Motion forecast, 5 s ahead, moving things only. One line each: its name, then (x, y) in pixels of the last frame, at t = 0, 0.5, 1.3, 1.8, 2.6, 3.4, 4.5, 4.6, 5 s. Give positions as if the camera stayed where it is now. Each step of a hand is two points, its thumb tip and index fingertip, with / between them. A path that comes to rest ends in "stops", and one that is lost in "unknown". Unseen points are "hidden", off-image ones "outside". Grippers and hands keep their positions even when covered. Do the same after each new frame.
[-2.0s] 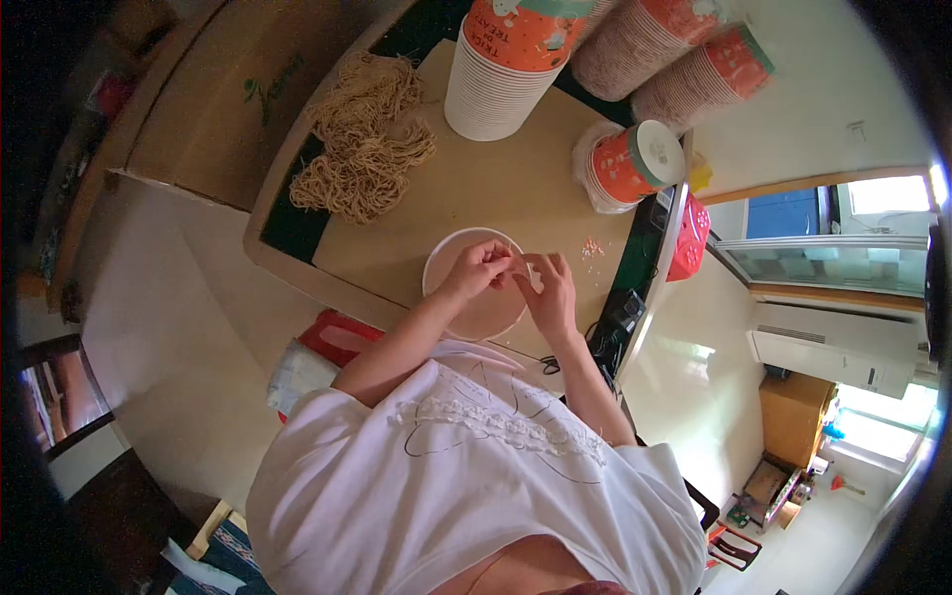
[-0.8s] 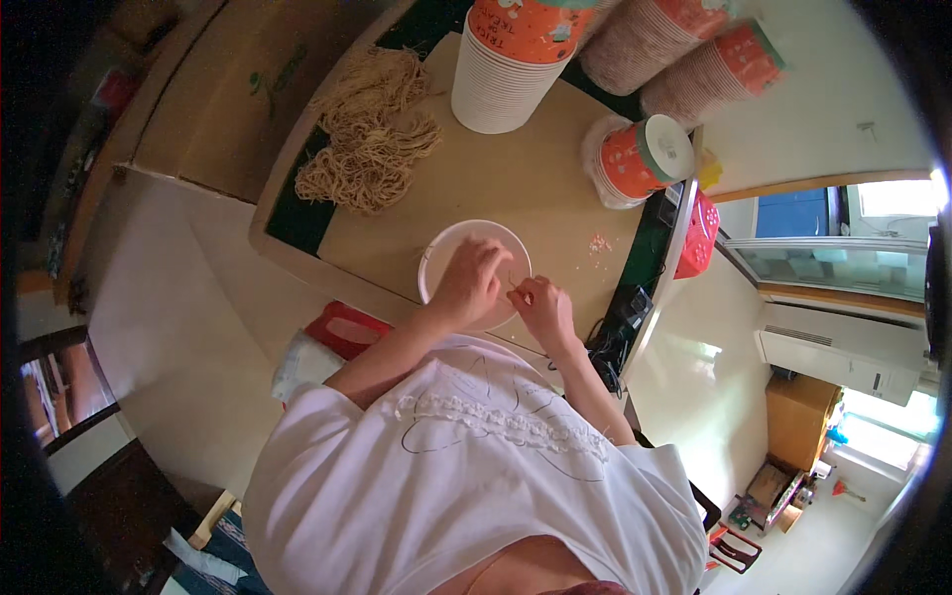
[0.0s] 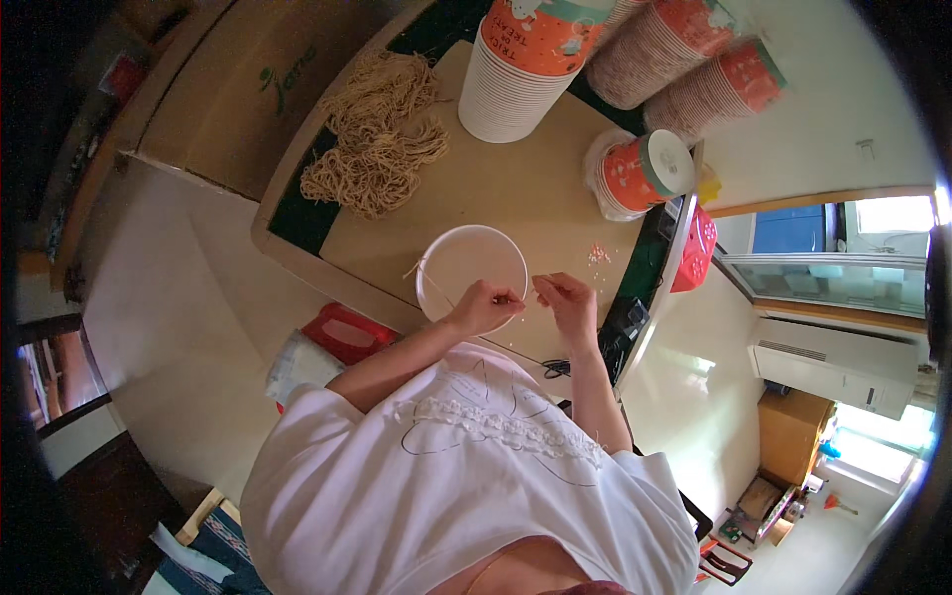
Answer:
orange Halloween paper bucket: (472, 280) (470, 279) (470, 267) (467, 264) (470, 260) (464, 258) stops
piece of tan twine: (525, 299) (500, 293) (509, 284) (497, 276) stops
left hand: (522, 309)/(517, 308) (494, 304)/(486, 300) (507, 299)/(500, 297) (501, 296)/(502, 291) (506, 299)/(508, 290) (501, 268)/(499, 275) (494, 276)/(499, 274) stops
right hand: (540, 284)/(535, 283) (509, 282)/(508, 281) (509, 279)/(510, 281) (502, 270)/(511, 280) (502, 267)/(520, 277) (510, 280)/(513, 277) stops

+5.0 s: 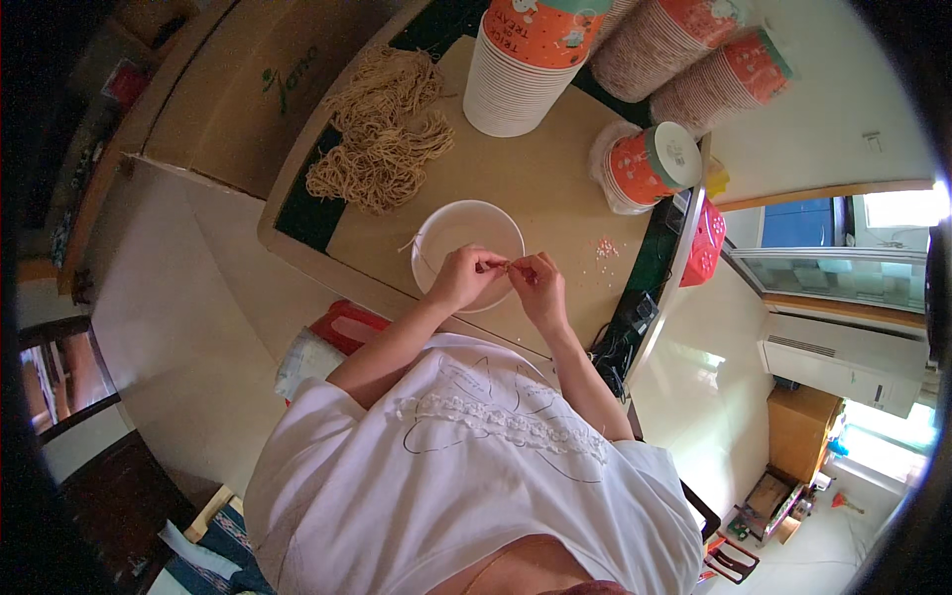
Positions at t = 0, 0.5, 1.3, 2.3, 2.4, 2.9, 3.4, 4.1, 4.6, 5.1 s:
left hand: (499, 267)/(503, 262) (503, 266)/(503, 262) (499, 265)/(499, 261) (489, 261)/(489, 257) (489, 260)/(488, 256) (487, 250)/(488, 251) (483, 257)/(481, 260) (484, 255)/(480, 257) (483, 262)/(479, 263) (490, 263)/(491, 259)

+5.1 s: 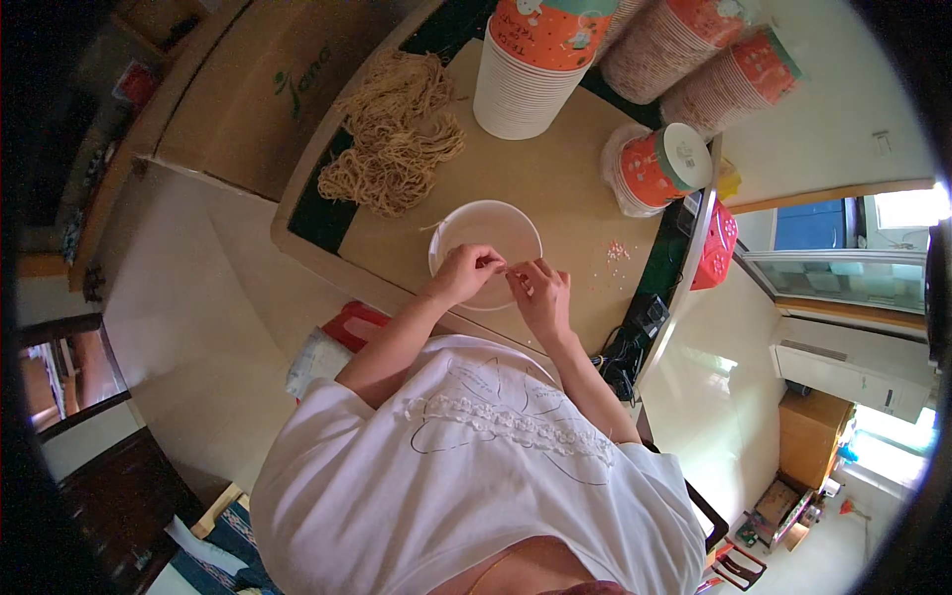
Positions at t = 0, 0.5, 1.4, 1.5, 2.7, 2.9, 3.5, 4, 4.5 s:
orange Halloween paper bucket: (485, 254) (487, 255) (486, 250) (486, 250) (487, 253) (486, 253) (485, 278) (493, 282) (562, 212)
piece of tan twine: (506, 268) (504, 268) (511, 271) (510, 273) (512, 269) (511, 267) (531, 288) (538, 292) (607, 269)
left hand: (500, 265)/(501, 261) (500, 275)/(507, 253) (504, 274)/(504, 270) (501, 275)/(500, 269) (506, 258)/(497, 259) (504, 259)/(496, 259) (522, 298)/(512, 299) (528, 310)/(520, 314) (594, 290)/(588, 294)
right hand: (515, 277)/(519, 278) (520, 274)/(521, 272) (518, 276)/(521, 275) (521, 277)/(522, 277) (520, 276)/(522, 278) (516, 279)/(518, 277) (541, 280)/(540, 277) (546, 273)/(548, 270) (610, 248)/(616, 232)

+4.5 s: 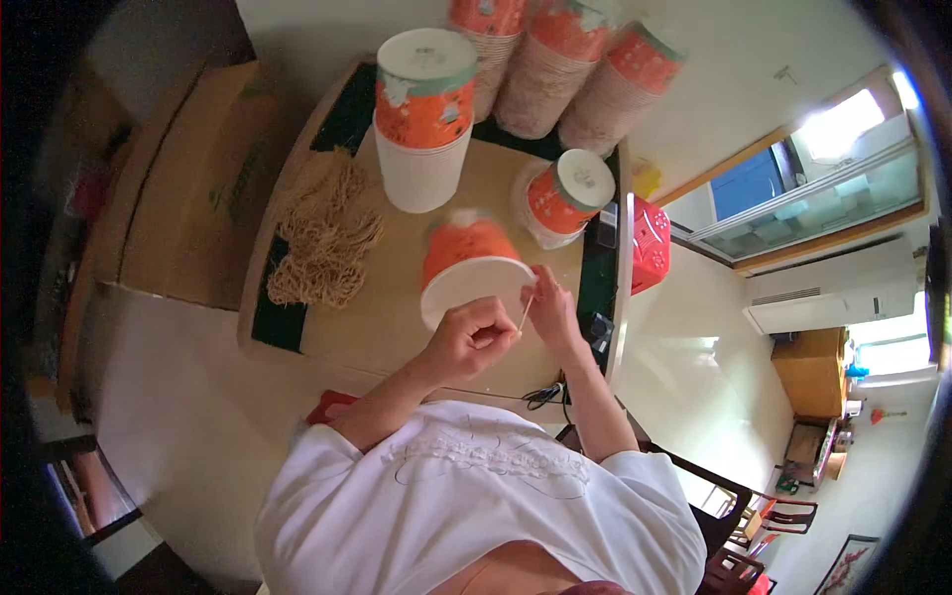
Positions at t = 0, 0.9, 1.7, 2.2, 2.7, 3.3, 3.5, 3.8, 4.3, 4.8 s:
orange Halloween paper bucket: (473, 275) (572, 170) (576, 186) stops
orange Halloween paper bucket: (425, 89) (425, 89) (425, 89) (423, 92) (445, 47) hidden hidden hidden hidden hidden
orange Halloween paper bucket: hidden hidden hidden hidden hidden (439, 353) (449, 366) (446, 371) (420, 358) (450, 367)
left hand: (510, 338)/(505, 342) (564, 254)/(571, 239) (461, 293)/(463, 286) (372, 152)/(375, 156) (372, 102)/(375, 108) (411, 321)/(413, 316) (414, 332)/(412, 326) (405, 340)/(401, 334) (382, 334)/(374, 329) (403, 345)/(395, 335)
right hand: (529, 291)/(531, 274) (606, 195)/(609, 178) (602, 208)/(600, 199) (492, 134)/(489, 134) (496, 94)/(489, 93) (494, 377)/(482, 370) (496, 347)/(498, 331) (493, 338)/(493, 339) (520, 329)/(512, 330) (501, 325)/(493, 324)

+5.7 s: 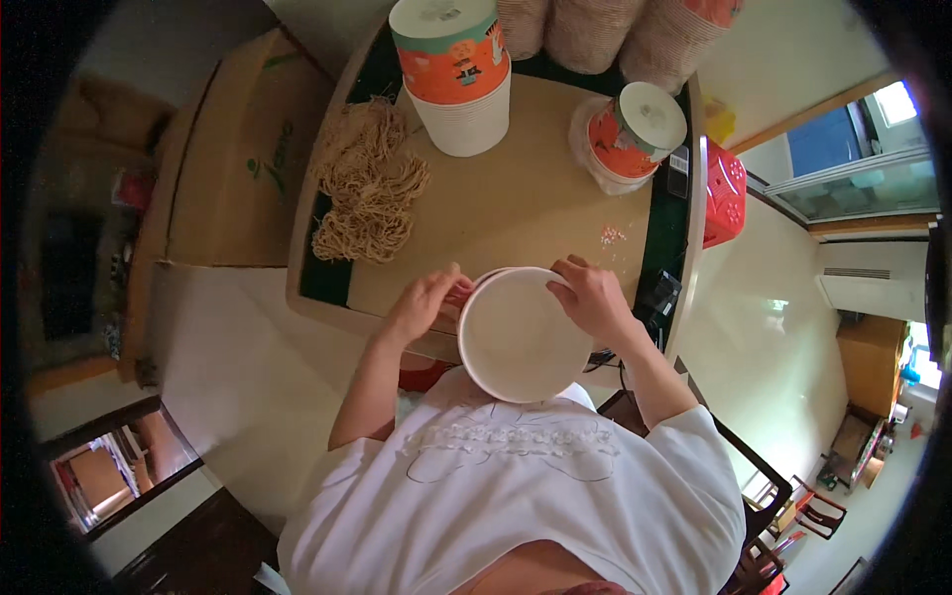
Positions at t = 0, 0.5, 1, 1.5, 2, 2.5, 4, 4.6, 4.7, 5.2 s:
orange Halloween paper bucket: hidden hidden hidden hidden (482, 217) (437, 250) (420, 263) stops
orange Halloween paper bucket: hidden hidden hidden hidden (484, 179) (497, 198) (487, 177) stops
orange Halloween paper bucket: hidden hidden hidden hidden hidden hidden (557, 264) (572, 230) stops
orange Halloween paper bucket: (525, 335) (661, 283) (542, 194) (533, 179) (564, 149) (546, 156) (590, 220) outside outside (454, 8)
left hand: (465, 281)/(470, 289) (472, 302)/(467, 297) (473, 193)/(469, 191) (465, 158)/(473, 166) (441, 205)/(441, 197) (393, 259)/(385, 249) (480, 226)/(486, 225) (412, 202)/(411, 196) (361, 211)/(361, 206) (379, 215)/(378, 211)
right hand: (552, 289)/(555, 280) (651, 230)/(646, 213) (561, 159)/(571, 149) (557, 144)/(565, 137) (594, 130)/(598, 126) (584, 147)/(586, 139) (632, 221)/(632, 206) outside outside (486, 67)/(479, 59)

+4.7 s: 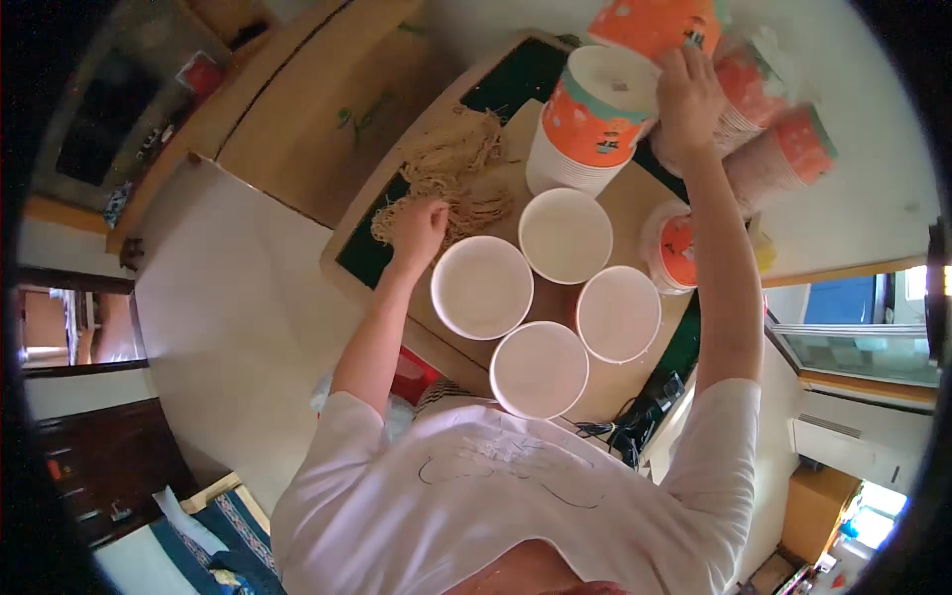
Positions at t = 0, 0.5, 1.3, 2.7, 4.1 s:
orange Halloween paper bucket: (659, 25) (615, 75) (599, 101) stops
piece of tan twine: hidden hidden (442, 187) (647, 407) (556, 390)
left hand: (442, 212)/(444, 207) (446, 221)/(446, 217) (437, 87)/(434, 94) (539, 411)/(565, 400) (534, 409)/(549, 380)
right hand: (673, 66)/(676, 57) (622, 142)/(622, 134) (624, 279)/(621, 269) (661, 442)/(664, 441) (567, 394)/(565, 394)

